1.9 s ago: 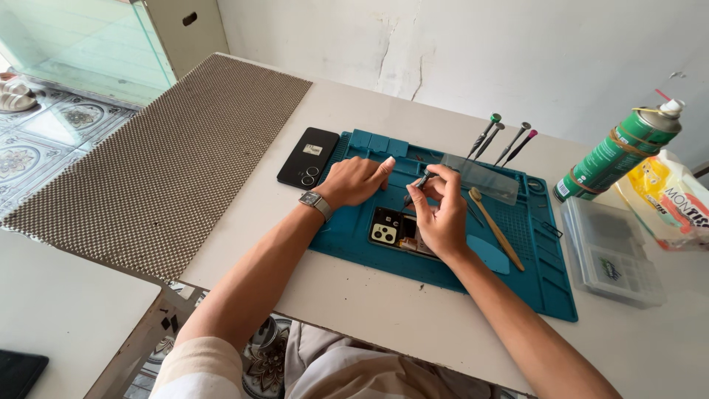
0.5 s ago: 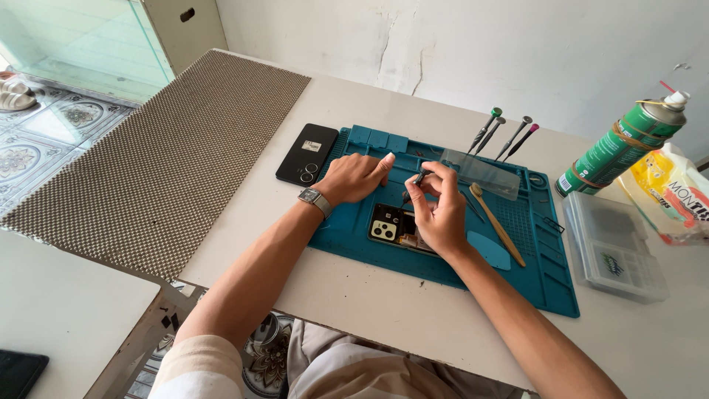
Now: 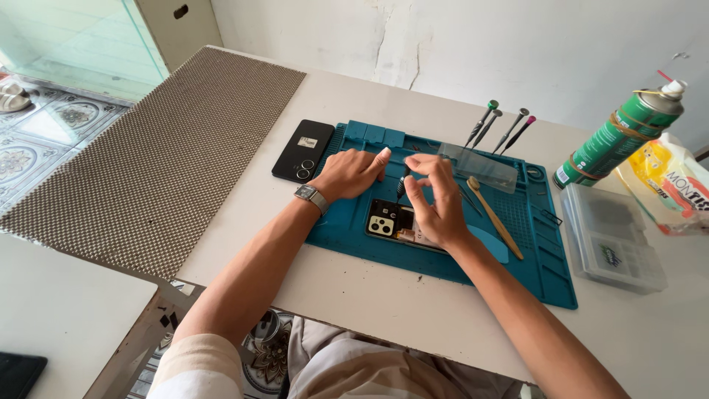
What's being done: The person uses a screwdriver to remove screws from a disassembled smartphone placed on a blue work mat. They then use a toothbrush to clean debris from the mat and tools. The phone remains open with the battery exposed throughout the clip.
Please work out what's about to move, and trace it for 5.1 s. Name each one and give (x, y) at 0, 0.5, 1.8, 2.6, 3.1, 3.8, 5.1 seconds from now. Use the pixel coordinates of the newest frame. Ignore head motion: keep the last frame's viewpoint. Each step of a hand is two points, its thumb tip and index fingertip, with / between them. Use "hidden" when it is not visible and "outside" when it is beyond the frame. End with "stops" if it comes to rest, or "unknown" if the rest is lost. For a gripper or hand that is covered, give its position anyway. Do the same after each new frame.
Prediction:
dark precision screwdriver: (403, 181) (408, 185) (437, 169) (427, 175) (426, 174) (426, 174) (405, 182)
left hand: (389, 153)/(374, 184) (386, 187)/(389, 176) (387, 180)/(392, 178) (385, 189)/(389, 187) (391, 191)/(390, 188) (392, 192)/(389, 186) (389, 160)/(378, 173)
right hand: (408, 179)/(407, 168) (413, 178)/(417, 176) (435, 170)/(448, 149) (424, 178)/(439, 156) (423, 177)/(439, 156) (423, 178)/(438, 155) (402, 184)/(424, 161)

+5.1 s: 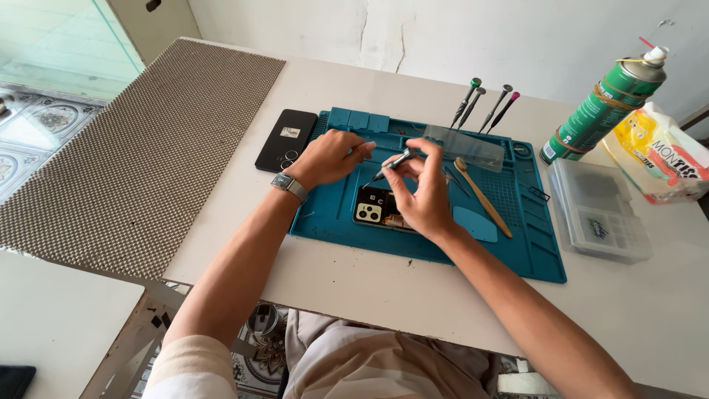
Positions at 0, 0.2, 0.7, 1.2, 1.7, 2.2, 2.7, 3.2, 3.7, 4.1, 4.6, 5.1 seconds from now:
dark precision screwdriver: (390, 167) (384, 165) (379, 168) (395, 172) (417, 165) (411, 168) (396, 180) (391, 184) (382, 187) stops
left hand: (373, 146)/(363, 159) (373, 148)/(363, 160) (377, 152)/(361, 162) (380, 163)/(369, 164) (368, 227)/(373, 210) (370, 227)/(376, 208) (366, 216)/(373, 198) (362, 223)/(368, 201) stops
right hand: (387, 170)/(407, 145) (379, 172)/(395, 148) (375, 175)/(387, 148) (389, 180)/(396, 151) (415, 160)/(430, 137) (410, 165)/(424, 139) (390, 186)/(398, 159) (384, 192)/(389, 164) (381, 191)/(377, 175) (383, 191)/(381, 178) (383, 193)/(382, 183) (383, 195)/(384, 185)

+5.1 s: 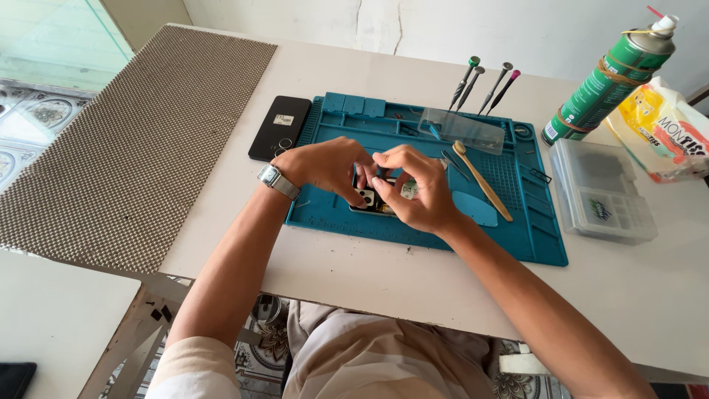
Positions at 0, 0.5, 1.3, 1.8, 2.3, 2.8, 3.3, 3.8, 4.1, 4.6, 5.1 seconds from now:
dark precision screwdriver: (381, 175) (382, 172) (388, 167) (445, 127) (525, 107) (506, 136) (491, 159) (495, 163) (498, 165) (504, 170) (504, 170)
translucent phone back cover: (462, 131) (462, 131) (462, 131) (462, 131) (462, 131) (462, 131) (462, 131) (466, 126) (426, 131) (408, 175) (402, 194)
left hand: (358, 208)/(366, 187) (361, 211)/(366, 190) (361, 213)/(368, 190) (365, 214)/(373, 196) (368, 221)/(381, 172) (364, 223)/(380, 175) (368, 216)/(386, 168) (379, 203)/(388, 149) (386, 165)/(377, 103) (382, 196)/(383, 158) (359, 216)/(376, 166)
right hand: (378, 180)/(378, 170) (378, 183)/(374, 160) (377, 177)/(382, 155) (443, 119)/(455, 100) (524, 103)/(552, 84) (479, 158)/(481, 135) (483, 164)/(486, 152) (482, 147)/(482, 134) (466, 154)/(448, 136) (428, 202)/(421, 177) (429, 231)/(419, 196)

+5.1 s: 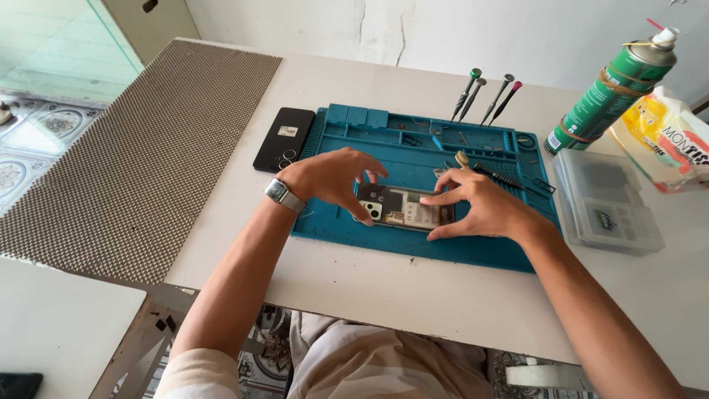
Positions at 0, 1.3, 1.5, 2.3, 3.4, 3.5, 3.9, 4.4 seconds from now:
opened smartphone with exposed battery: (405, 208) (405, 208) (404, 201) (424, 155) (435, 170) (438, 175) (442, 184) (442, 186)
translucent phone back cover: (405, 206) (416, 206) (418, 201) (450, 153) (505, 162) (516, 167) (524, 171) (530, 172)
left hand: (364, 226)/(381, 176) (376, 218)/(371, 196) (390, 186)/(380, 183) (418, 159)/(422, 163) (427, 166)/(432, 160) (432, 171)/(436, 167) stops
right hand: (434, 242)/(424, 207) (421, 231)/(436, 205) (420, 222)/(432, 196) (448, 166)/(444, 181) (461, 167)/(451, 156) (462, 163)/(457, 162) (458, 165)/(457, 165) (453, 169)/(458, 133)

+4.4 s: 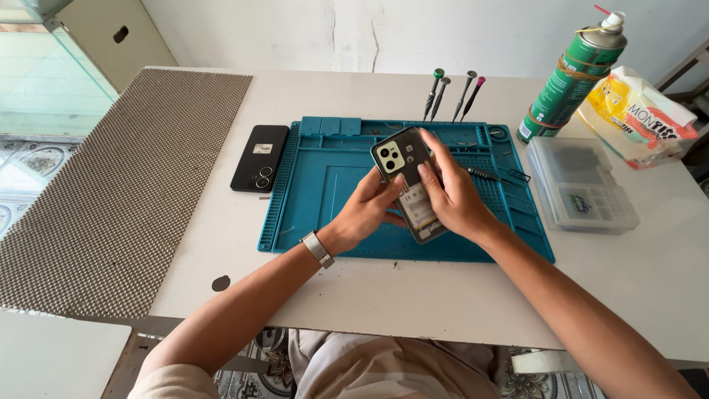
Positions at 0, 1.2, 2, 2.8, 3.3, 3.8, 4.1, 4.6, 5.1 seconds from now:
opened smartphone with exposed battery: (412, 186) (419, 201) (353, 150) (372, 156) (420, 171) (409, 176) (409, 178) (434, 172) (431, 173)
translucent phone back cover: (412, 186) (419, 201) (353, 151) (372, 156) hidden hidden hidden hidden hidden
left hand: (400, 177)/(408, 171) (418, 209)/(450, 217) (353, 172)/(384, 146) (362, 212)/(403, 163) (420, 219)/(416, 170) (416, 232)/(415, 160) (416, 233)/(411, 161) (423, 206)/(415, 167) (424, 213)/(422, 182)
right hand: (419, 169)/(421, 133) (444, 146)/(433, 168) (378, 225)/(379, 192) (375, 240)/(365, 231) (403, 207)/(411, 153) (395, 208)/(416, 147) (401, 198)/(396, 170) (454, 153)/(411, 159) (445, 155)/(411, 160)

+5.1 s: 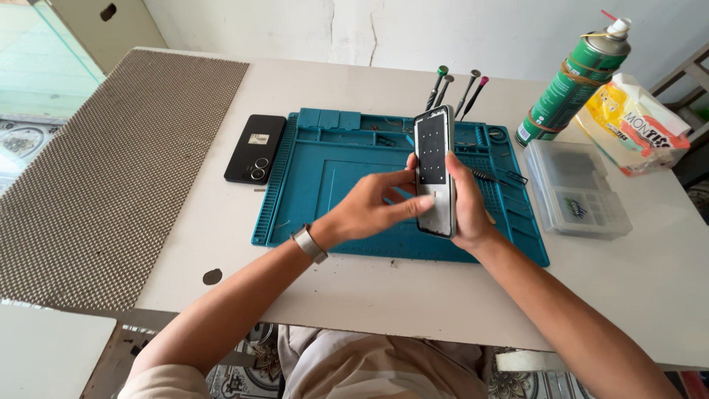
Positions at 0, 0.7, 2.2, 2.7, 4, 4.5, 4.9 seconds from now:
opened smartphone with exposed battery: (435, 172) (389, 190) (380, 178) stops
translucent phone back cover: hidden (390, 187) (429, 149) (390, 178) (400, 212) stops
wooden toothbrush: (464, 188) (464, 188) (464, 188) (464, 188) (423, 197) (445, 187) (460, 182)
left hand: (427, 212)/(424, 181) (378, 210)/(383, 142) (351, 202)/(342, 152) (363, 218)/(353, 139) (387, 230)/(380, 180) (386, 228)/(382, 184) (386, 228)/(381, 185)
right hand: (451, 155)/(415, 158) (388, 220)/(384, 165) (441, 164)/(428, 154) (401, 200)/(389, 186) (442, 192)/(450, 195) (445, 191)/(465, 198) (458, 184)/(484, 193)

